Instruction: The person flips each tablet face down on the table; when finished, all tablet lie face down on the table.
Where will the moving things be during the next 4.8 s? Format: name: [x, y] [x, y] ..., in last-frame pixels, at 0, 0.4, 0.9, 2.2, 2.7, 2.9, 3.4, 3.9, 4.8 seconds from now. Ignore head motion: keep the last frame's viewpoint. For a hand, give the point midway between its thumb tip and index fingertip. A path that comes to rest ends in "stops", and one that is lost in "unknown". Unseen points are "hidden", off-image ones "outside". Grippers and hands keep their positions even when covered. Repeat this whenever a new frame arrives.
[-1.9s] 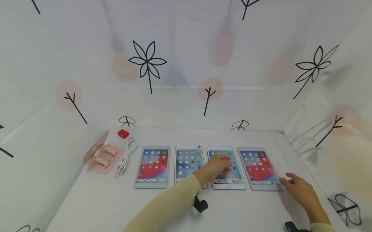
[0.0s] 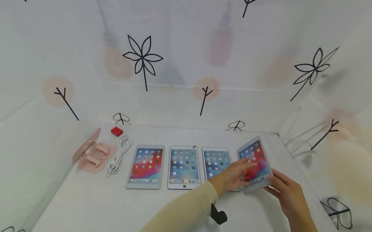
gold-backed tablet with red and blue screen: [255, 164] [245, 161] [249, 162] [254, 170] stops
gold-backed tablet with blue screen: [220, 168] [220, 168] [220, 168] [220, 168] [220, 168] [220, 168] [220, 168] [220, 168] [215, 161]
left hand: [258, 163] [253, 158] [248, 159] [251, 171] [250, 173] [250, 172] [214, 148] [217, 159] [225, 152]
right hand: [273, 173] [253, 174] [267, 178] [275, 185] [274, 188] [274, 188] [262, 170] [239, 168] [232, 154]

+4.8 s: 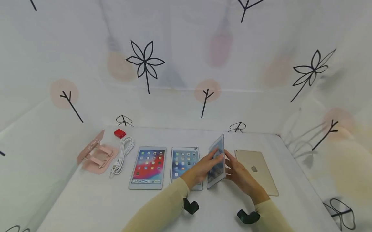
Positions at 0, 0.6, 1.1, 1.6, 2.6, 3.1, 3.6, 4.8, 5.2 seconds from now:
gold-backed tablet with blue screen: [216, 162] [221, 156] [220, 159] [221, 162] [221, 167] stops
gold-backed tablet with blue screen and dark home button: [186, 168] [186, 168] [186, 168] [186, 168] [186, 168] [186, 168] [186, 168] [178, 161] [180, 158]
left hand: [226, 153] [220, 150] [216, 152] [213, 155] [214, 158] [213, 159] [179, 154] [188, 147] [182, 145]
right hand: [233, 155] [231, 165] [234, 168] [234, 171] [232, 179] [232, 177] [210, 163] [191, 157] [187, 163]

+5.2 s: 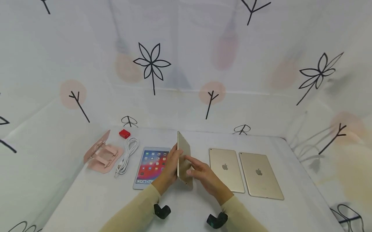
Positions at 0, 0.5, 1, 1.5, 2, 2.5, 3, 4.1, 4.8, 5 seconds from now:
gold-backed tablet with blue screen and dark home button: [184, 159] [189, 155] [191, 157] [191, 162] stops
gold-backed tablet with red and blue screen: [152, 168] [152, 168] [152, 168] [152, 168] [152, 168] [152, 168] [152, 168] [153, 168] [148, 158] [147, 158]
left hand: [186, 146] [182, 143] [182, 148] [181, 155] [183, 157] [184, 158] [185, 159] [154, 159] [158, 151] [155, 150]
right hand: [191, 164] [202, 167] [202, 172] [202, 178] [202, 178] [203, 179] [203, 177] [175, 158] [162, 150] [160, 150]

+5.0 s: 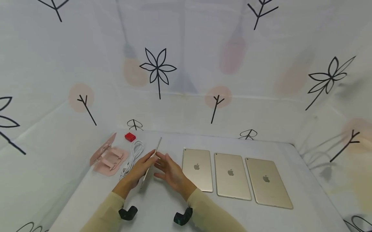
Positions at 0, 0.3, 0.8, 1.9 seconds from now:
gold-backed tablet with red and blue screen: [151, 162] [151, 164] [154, 160] [161, 165]
left hand: [160, 154] [155, 151] [148, 149] [151, 161]
right hand: [165, 154] [163, 157] [174, 162] [179, 165]

